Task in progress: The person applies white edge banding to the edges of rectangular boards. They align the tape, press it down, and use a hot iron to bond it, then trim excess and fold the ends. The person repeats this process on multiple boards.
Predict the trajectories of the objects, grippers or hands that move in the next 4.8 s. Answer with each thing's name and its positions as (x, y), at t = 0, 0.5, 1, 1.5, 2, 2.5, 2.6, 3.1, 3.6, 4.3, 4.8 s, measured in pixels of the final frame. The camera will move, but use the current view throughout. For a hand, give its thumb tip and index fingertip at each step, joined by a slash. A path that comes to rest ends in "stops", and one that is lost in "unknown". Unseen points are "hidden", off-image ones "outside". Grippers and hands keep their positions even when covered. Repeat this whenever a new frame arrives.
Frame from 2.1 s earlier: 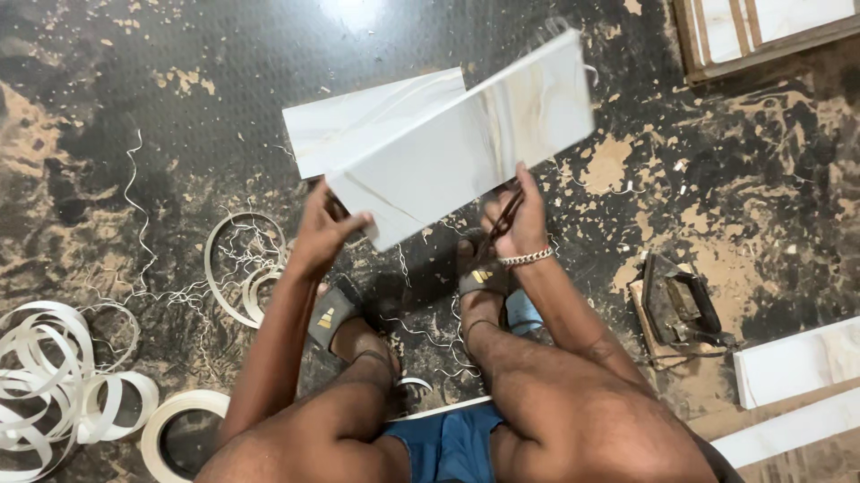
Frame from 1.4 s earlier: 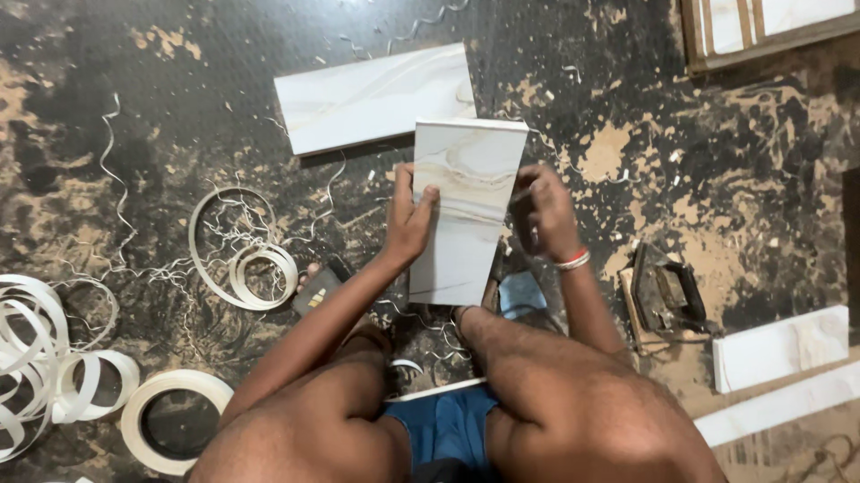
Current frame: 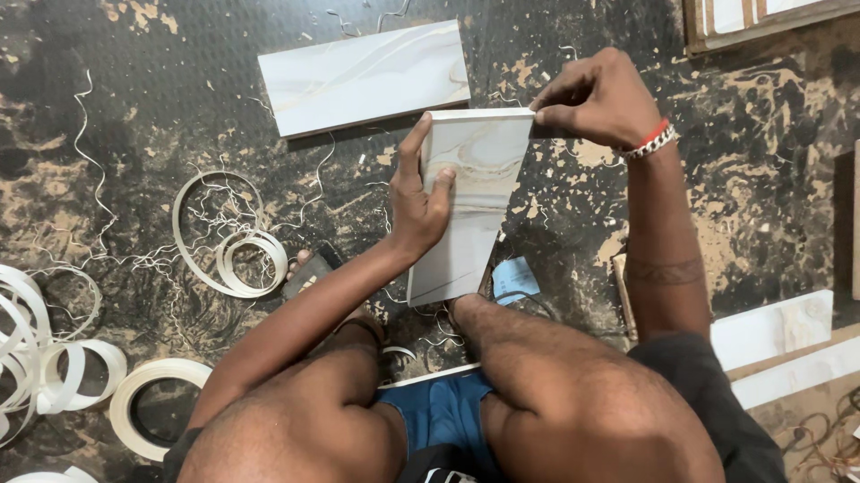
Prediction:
white marble-patterned board with brown veins: (470, 201) (481, 205) (486, 202) (450, 186) (374, 201) (382, 214) (378, 200) (432, 219) (436, 243) (429, 250) (411, 237)
dark flat metal blade: (570, 93) (639, 67) (630, 79) (567, 92) (552, 139) (595, 150) (527, 129) (529, 162) stops
left hand: (446, 171)/(424, 118) (465, 166)/(452, 113) (476, 173)/(458, 121) (458, 164)/(420, 178) (441, 167)/(382, 167) (441, 172)/(410, 172) (433, 174)/(394, 172) (445, 179)/(425, 190) (467, 212)/(442, 209) (464, 229)/(440, 222) (453, 208)/(418, 212)
right hand: (544, 112)/(541, 102) (510, 107)/(504, 96) (491, 115)/(484, 101) (546, 105)/(542, 101) (526, 152)/(523, 141) (491, 155)/(495, 151) (522, 119)/(527, 127) (616, 118)/(612, 99) (712, 300)/(737, 253) (550, 235)/(568, 206) (519, 277)/(544, 243)

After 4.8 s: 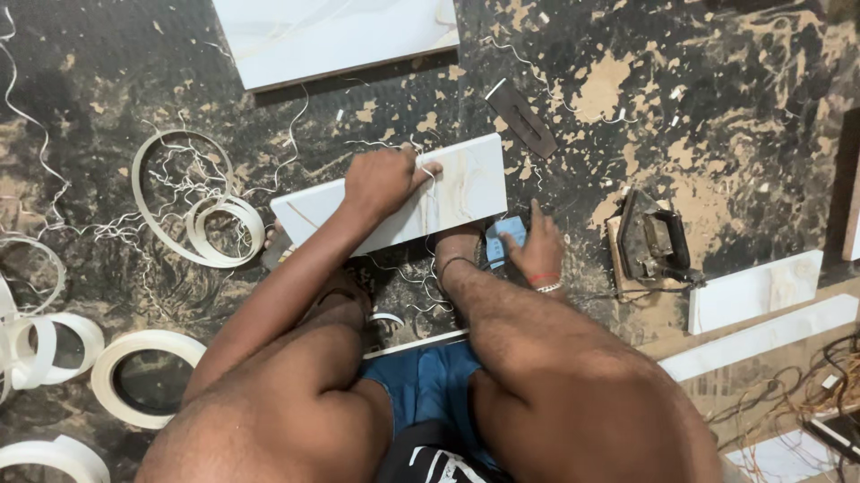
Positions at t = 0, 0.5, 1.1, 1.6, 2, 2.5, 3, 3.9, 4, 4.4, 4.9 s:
white marble-patterned board with brown veins: (396, 201) (391, 195) (387, 190) (379, 190) (378, 188) (379, 189) (383, 188) (386, 191) (387, 190) (384, 188) (389, 198)
blue sandpaper piece: (504, 240) (529, 186) (463, 118) (468, 116) (481, 161) (480, 162) (483, 171) (494, 187) (494, 185) (493, 168) (493, 143)
left hand: (441, 170)/(404, 173) (432, 159)/(398, 162) (424, 151)/(391, 155) (419, 152)/(386, 154) (419, 155)/(384, 155) (422, 157)/(387, 159) (424, 158)/(390, 159) (426, 158)/(391, 162) (426, 158)/(390, 163) (426, 157)/(391, 162) (360, 202)/(336, 182)
right hand: (510, 239)/(536, 204) (539, 167)/(534, 149) (453, 127)/(487, 73) (449, 126)/(483, 70) (456, 158)/(489, 106) (460, 156)/(493, 107) (463, 157)/(495, 107) (490, 181)/(489, 173) (489, 181)/(489, 173) (487, 165)/(489, 161) (479, 146)/(474, 132)

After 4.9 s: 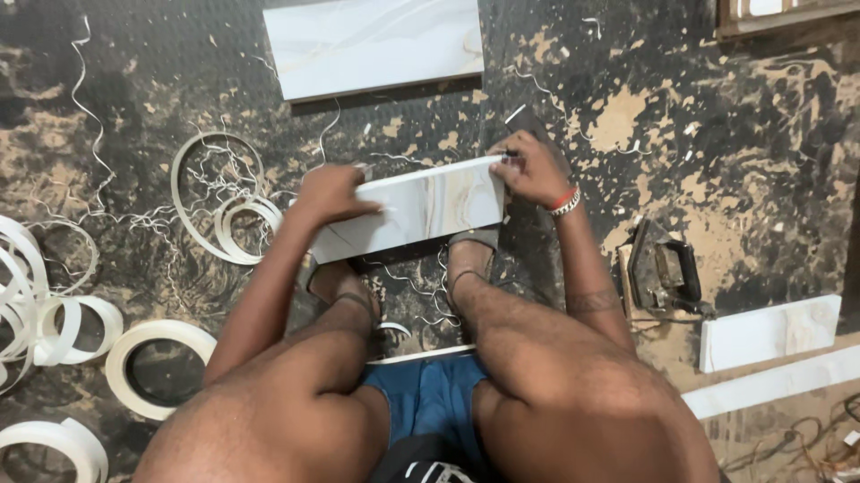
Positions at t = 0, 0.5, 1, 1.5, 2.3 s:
white marble-patterned board with brown veins: (406, 211) (394, 185) (447, 143) (453, 158) (449, 162)
blue sandpaper piece: (509, 160) (507, 195) (505, 227) (469, 39) hidden
left hand: (378, 213)/(357, 192) (305, 165)/(298, 158) (458, 50)/(439, 38) (445, 73)/(441, 37) (428, 73)/(422, 47)
right hand: (496, 167)/(492, 154) (504, 172)/(501, 165) (493, 228)/(520, 188) (453, 64)/(481, 19) (437, 86)/(470, 43)

